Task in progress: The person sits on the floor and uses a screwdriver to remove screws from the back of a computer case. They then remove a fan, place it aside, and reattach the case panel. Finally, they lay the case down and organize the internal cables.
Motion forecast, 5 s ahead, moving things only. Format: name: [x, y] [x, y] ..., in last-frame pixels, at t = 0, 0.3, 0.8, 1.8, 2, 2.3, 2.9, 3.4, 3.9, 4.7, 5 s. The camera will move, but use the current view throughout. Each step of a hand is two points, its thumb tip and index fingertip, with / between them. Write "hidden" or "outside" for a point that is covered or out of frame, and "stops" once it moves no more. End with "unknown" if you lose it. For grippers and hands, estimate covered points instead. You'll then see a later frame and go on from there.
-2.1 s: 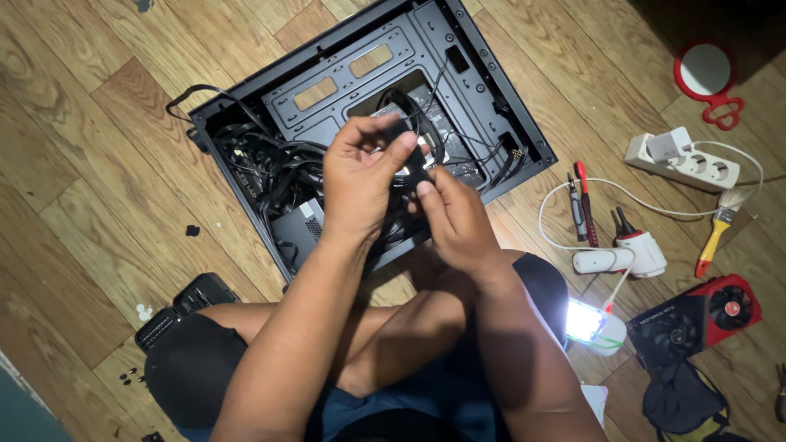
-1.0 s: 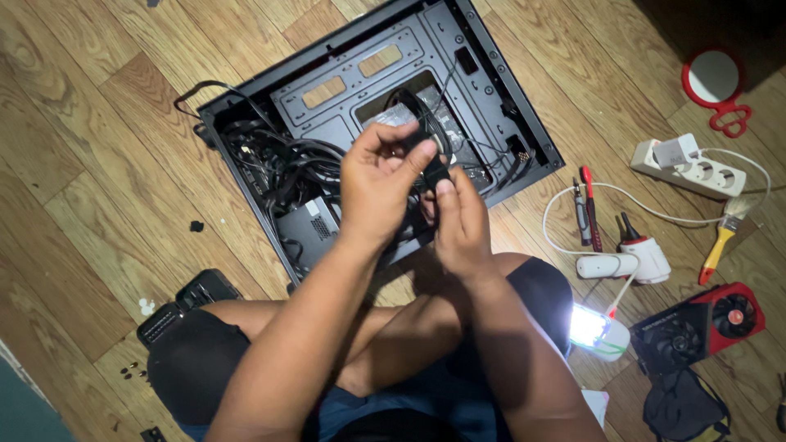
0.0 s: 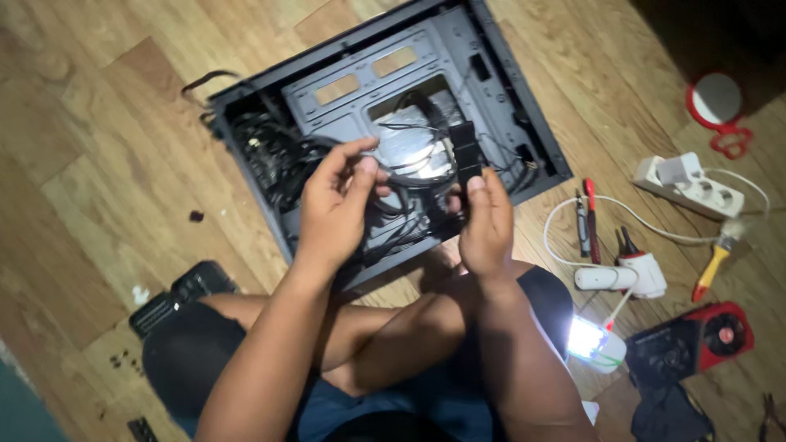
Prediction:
black power cable with wide connector: [467, 157] [481, 154] [477, 153] [477, 173] [494, 176] [473, 190] [473, 205] [453, 221] [447, 227] [458, 221] [458, 224]
flat black cable with small plug: [215, 76] [215, 76] [241, 86] [394, 101] [376, 102] [368, 108] [369, 109] [373, 110] stops
left hand: [371, 164]/[379, 144] [148, 134]/[171, 135] [211, 117]/[239, 118] [390, 135]/[378, 106] [416, 152]/[419, 126] [444, 181]/[446, 177] [434, 183]/[418, 192] [424, 213]/[410, 211] [429, 226]/[416, 215] [456, 228]/[439, 220] [456, 231]/[437, 224]
right hand: [475, 183]/[457, 189] [488, 178]/[472, 180] [483, 174]/[474, 182] [489, 205]/[494, 186] [513, 203]/[511, 182] [500, 206]/[484, 193] [486, 214]/[476, 210] [465, 228]/[454, 227] [453, 237]/[443, 237] stops

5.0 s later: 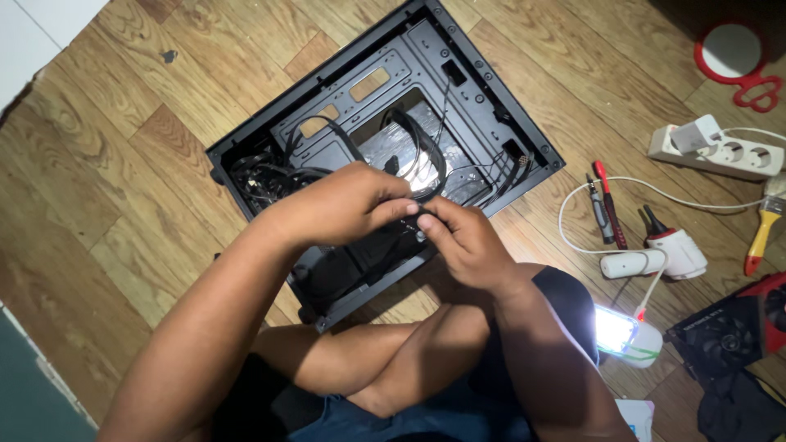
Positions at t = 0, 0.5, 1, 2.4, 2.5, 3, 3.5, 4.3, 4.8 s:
black power cable with wide connector: [420, 206] [409, 215] [415, 213] [347, 219] [355, 216] [421, 106] [423, 145] [361, 85] [341, 63]
flat black cable with small plug: [323, 119] [330, 118] [324, 143] [309, 119] [315, 117] [377, 129] stops
thin black wires: [467, 157] [467, 157] [467, 157] [467, 157] [467, 157] [467, 157] [468, 97] [452, 87] [441, 81]
left hand: [414, 212]/[399, 210] [382, 196]/[379, 174] [427, 232]/[409, 159] [337, 247]/[339, 183] [346, 238]/[350, 196] [404, 121]/[397, 99] [394, 165]/[394, 138] [346, 93]/[353, 102] [327, 75]/[336, 85]
right hand: [422, 221]/[417, 221] [409, 228]/[414, 221] [438, 216]/[430, 203] [355, 217]/[353, 200] [366, 218]/[360, 198] [453, 177]/[513, 101] [470, 88]/[461, 73] [491, 87]/[484, 62] [483, 78]/[478, 72]

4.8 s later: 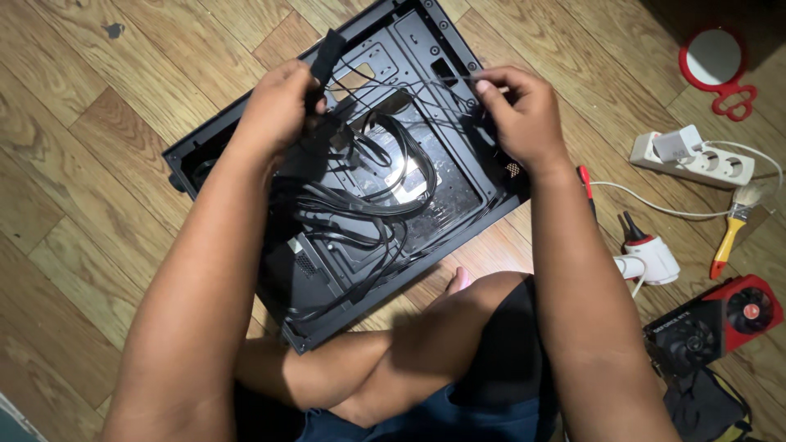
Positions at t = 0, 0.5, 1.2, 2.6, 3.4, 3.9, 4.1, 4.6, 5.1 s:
black power cable with wide connector: [324, 61] [347, 62] [318, 49] [361, 73] [354, 164] [359, 199] [358, 193] [374, 150] [435, 143]
flat black cable with small plug: [362, 141] [358, 132] [367, 140] [359, 152] [284, 127] [275, 118] [265, 120] [259, 100] [297, 83]
thin black wires: [436, 91] [422, 106] [424, 109] [439, 111] [459, 132] [458, 152] [442, 161] [400, 96] [443, 30]
left hand: [308, 74]/[318, 86] [320, 84]/[333, 83] [304, 51]/[316, 66] [357, 103]/[354, 55] [344, 178]/[338, 148] [346, 222]/[347, 190] [342, 213]/[340, 187] [365, 112]/[374, 88] [444, 74]/[437, 18]
right hand: [480, 88]/[475, 81] [420, 125]/[428, 91] [460, 114]/[453, 96] [480, 118]/[487, 114] [475, 129]/[484, 126] [473, 146]/[479, 132] [457, 180]/[453, 119] [411, 100]/[406, 86] [452, 50]/[453, 47]

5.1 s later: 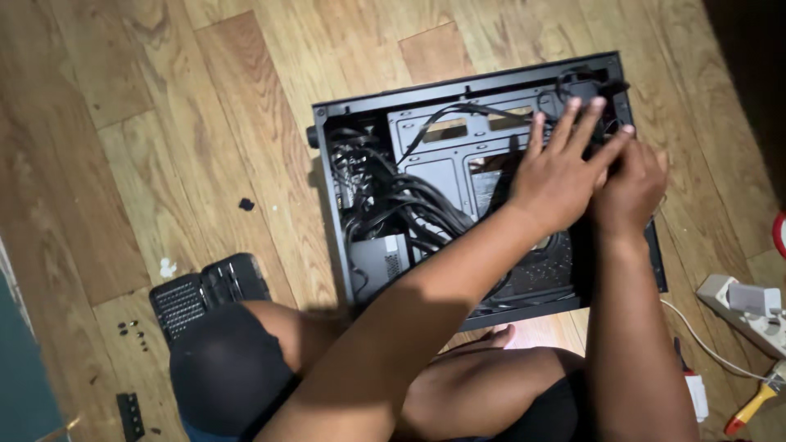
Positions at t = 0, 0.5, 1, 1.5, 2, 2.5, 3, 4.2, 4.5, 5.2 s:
black power cable with wide connector: [559, 227] [557, 235] [550, 237] [547, 244] [548, 239] [546, 239] [542, 247] [537, 235] [538, 236] [528, 239]
flat black cable with small plug: [454, 109] [455, 121] [467, 121] [453, 128] [463, 126] [474, 112] [476, 116] [451, 118] stops
thin black wires: [608, 129] [645, 210] [654, 211] [643, 209] [624, 224] [612, 200] [623, 198] [675, 221] stops
left hand: [603, 173]/[629, 125] [597, 149]/[587, 107] [591, 154]/[588, 121] [592, 148]/[609, 99] [583, 162]/[612, 130] [612, 204]/[620, 126] [600, 220]/[625, 129] [558, 155]/[577, 104] [572, 156]/[597, 104] [580, 160]/[612, 123]
right hand: [608, 150]/[611, 148] [597, 157]/[599, 140] [581, 171]/[601, 134] [553, 191]/[587, 147] [708, 226]/[724, 207] [569, 239]/[628, 214] [559, 246]/[611, 217] [622, 251]/[662, 224] [620, 250]/[661, 223] [615, 253]/[654, 222]

